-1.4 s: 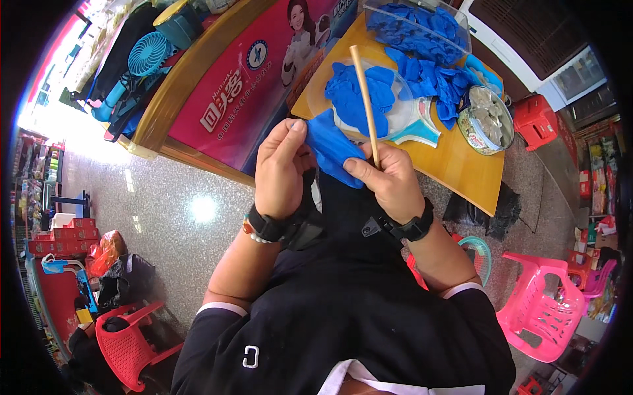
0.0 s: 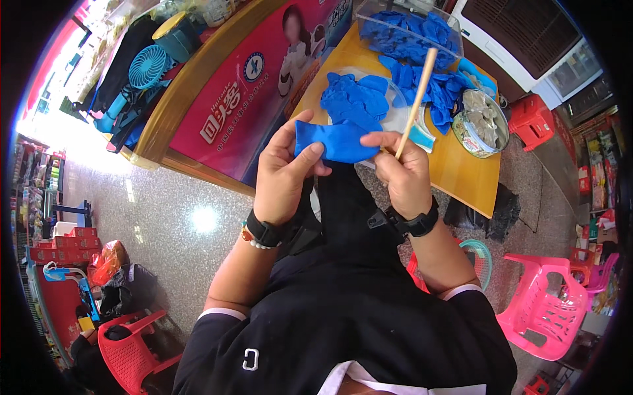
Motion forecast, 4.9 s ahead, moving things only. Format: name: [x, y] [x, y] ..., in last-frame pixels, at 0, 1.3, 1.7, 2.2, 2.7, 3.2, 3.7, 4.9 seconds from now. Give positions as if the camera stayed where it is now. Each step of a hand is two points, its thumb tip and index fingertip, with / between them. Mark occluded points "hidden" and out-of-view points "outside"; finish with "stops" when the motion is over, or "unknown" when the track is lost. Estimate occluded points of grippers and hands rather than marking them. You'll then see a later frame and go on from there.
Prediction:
wooden stick: [416, 102] [448, 115] [437, 116] [441, 140] stops
blue fabric piece: [345, 102] [345, 102] [345, 102] [345, 102] [348, 106] [347, 107] [348, 108] [349, 135]
left hand: [318, 144]/[309, 115] [341, 160]/[345, 157] [346, 167]/[347, 167] [354, 176]/[357, 175] [352, 178]/[354, 177] [350, 172]/[353, 173] [339, 167]/[344, 168] [333, 147]/[336, 151]
right hand: [375, 153]/[366, 143] [439, 125]/[445, 118] [438, 133]/[450, 108] [409, 132]/[410, 127] [372, 124]/[370, 123] [366, 133]/[364, 131] [366, 125]/[364, 124] [361, 135]/[369, 149]

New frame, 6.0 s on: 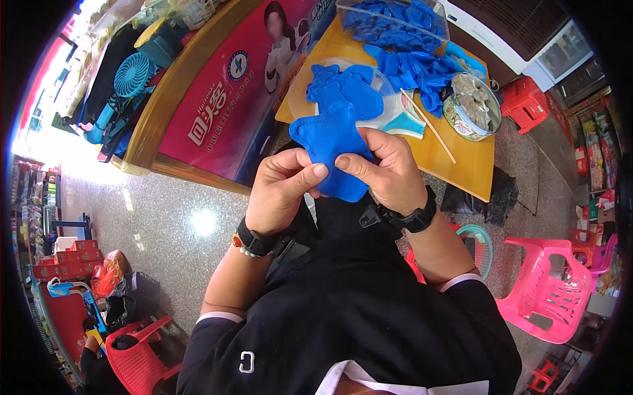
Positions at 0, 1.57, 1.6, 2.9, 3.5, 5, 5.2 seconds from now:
blue fabric piece: [334, 150] [313, 151] [313, 154] [308, 180] [302, 170] [322, 161] [323, 168]
left hand: [322, 167]/[320, 172] [307, 154]/[310, 142] [308, 155]/[310, 142] [309, 163]/[309, 148] [307, 160]/[304, 141] [319, 174]/[329, 167] [321, 187]/[329, 182]
right hand: [340, 156]/[339, 152] [324, 171]/[337, 168] [323, 173]/[336, 169] [326, 174]/[333, 174] [311, 181]/[323, 173] [338, 141]/[334, 138] [336, 147]/[334, 143]

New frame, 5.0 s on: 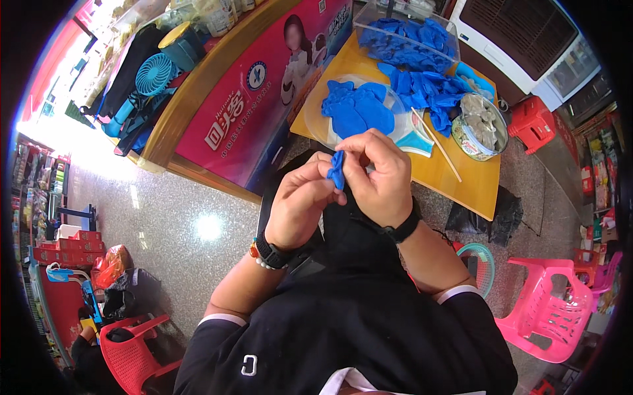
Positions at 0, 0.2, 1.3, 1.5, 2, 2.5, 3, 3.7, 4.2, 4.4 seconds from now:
blue fabric piece: [337, 171] [338, 177] [326, 163] [333, 178] [325, 167] [330, 177] [321, 170] [325, 180] [331, 169] [324, 175]
left hand: [331, 184]/[341, 178] [333, 197]/[340, 193] [319, 175]/[323, 167] [330, 200]/[335, 199] [327, 172]/[324, 169] [331, 184]/[334, 188] [322, 173]/[323, 163] [322, 176]/[326, 171] [328, 176]/[324, 169] [320, 163]/[324, 157]
right hand: [351, 154]/[347, 151] [349, 160]/[347, 156] [345, 174]/[351, 167] [352, 167]/[353, 163] [347, 172]/[348, 166] [348, 166]/[353, 160] [341, 173]/[344, 169] [342, 161]/[346, 160] [346, 164]/[346, 159] [342, 179]/[337, 180]

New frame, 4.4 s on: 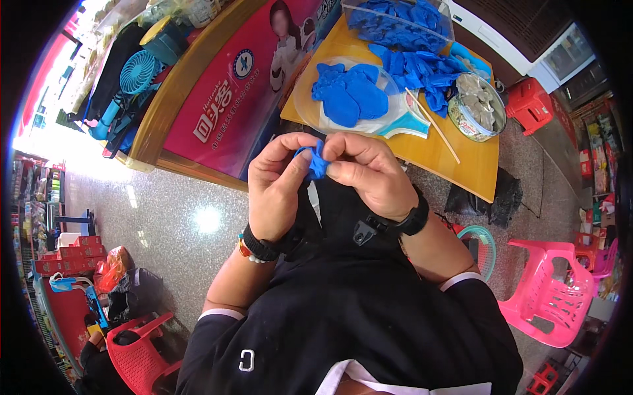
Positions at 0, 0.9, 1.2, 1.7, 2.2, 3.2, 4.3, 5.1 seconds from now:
blue fabric piece: [315, 162] [325, 163] [325, 167] [316, 162] [334, 168] [319, 145] [314, 141] [329, 163]
left hand: [310, 150]/[315, 142] [318, 159]/[322, 156] [317, 162]/[329, 155] [310, 164]/[330, 167] [335, 178]/[335, 180] [314, 154]/[323, 141] [300, 151]/[321, 122] [315, 149]/[335, 154]
right hand: [334, 165]/[329, 166] [348, 146]/[341, 146] [340, 148]/[337, 149] [341, 147]/[339, 144] [353, 145]/[352, 145] [331, 147]/[346, 150] [327, 156]/[339, 156] [333, 139]/[337, 148]

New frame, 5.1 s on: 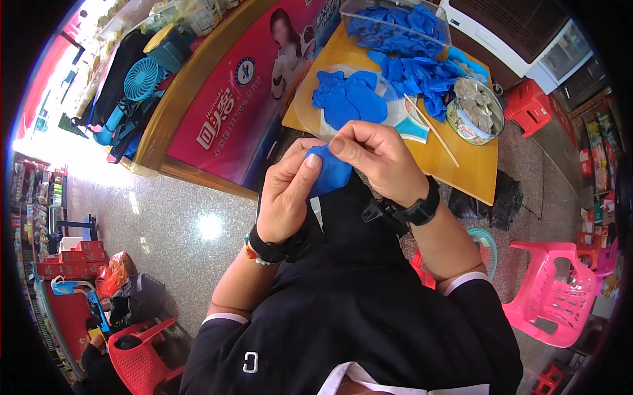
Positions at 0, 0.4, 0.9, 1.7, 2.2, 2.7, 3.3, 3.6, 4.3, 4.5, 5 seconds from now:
blue fabric piece: [329, 169] [336, 180] [328, 186] [326, 185] [323, 177] [321, 164] [315, 147] [314, 141] [321, 171] [332, 193] [327, 181]
left hand: [316, 156]/[336, 160] [342, 199]/[347, 192] [338, 218]/[330, 215] [286, 227]/[331, 219] [306, 201]/[339, 187] [328, 176]/[344, 178] [304, 167]/[321, 141] [291, 159]/[317, 122] [346, 211]/[341, 206] [351, 224]/[347, 226] [350, 208]/[350, 212]
right hand: [333, 146]/[337, 155] [329, 151]/[338, 158] [323, 153]/[331, 159] [336, 166]/[334, 162] [344, 162]/[340, 156] [341, 157]/[336, 152] [332, 161]/[345, 164] [339, 159]/[351, 166] [332, 153]/[339, 164] [337, 145]/[340, 157] [328, 161]/[336, 170]

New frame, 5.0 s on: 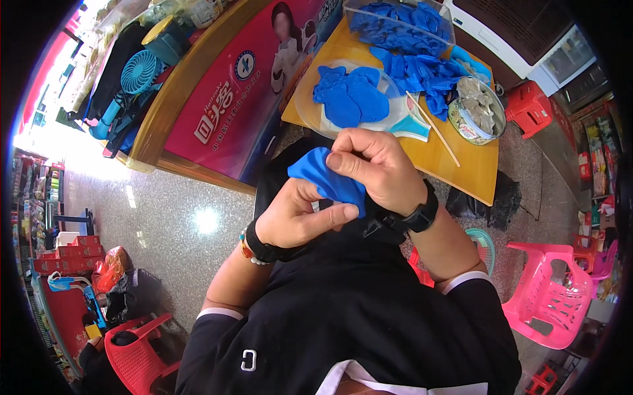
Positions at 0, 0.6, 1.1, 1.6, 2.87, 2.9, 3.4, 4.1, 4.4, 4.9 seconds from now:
wooden stick: [435, 128] [435, 128] [435, 128] [435, 128] [316, 155] [318, 153] [326, 159] [325, 157] [334, 154] [325, 160]
blue fabric piece: [328, 179] [295, 153] [305, 125] [326, 136] [248, 110] [251, 111] [280, 121] [286, 125] [288, 119] [280, 132]
left hand: [351, 206]/[350, 211] [318, 166]/[327, 161] [291, 149]/[303, 112] [313, 147]/[307, 103] [221, 110]/[242, 90] [220, 110]/[241, 90] [246, 115]/[263, 94] [253, 110]/[269, 103] [260, 108]/[271, 106] [258, 111]/[267, 99]
right hand: [330, 158]/[338, 167] [336, 146]/[331, 148] [337, 148]/[336, 147] [361, 151]/[359, 145] [373, 197]/[359, 185] [372, 197]/[358, 184] [356, 190]/[347, 179] [344, 177]/[335, 180] [350, 178]/[338, 185] [346, 181]/[338, 183]

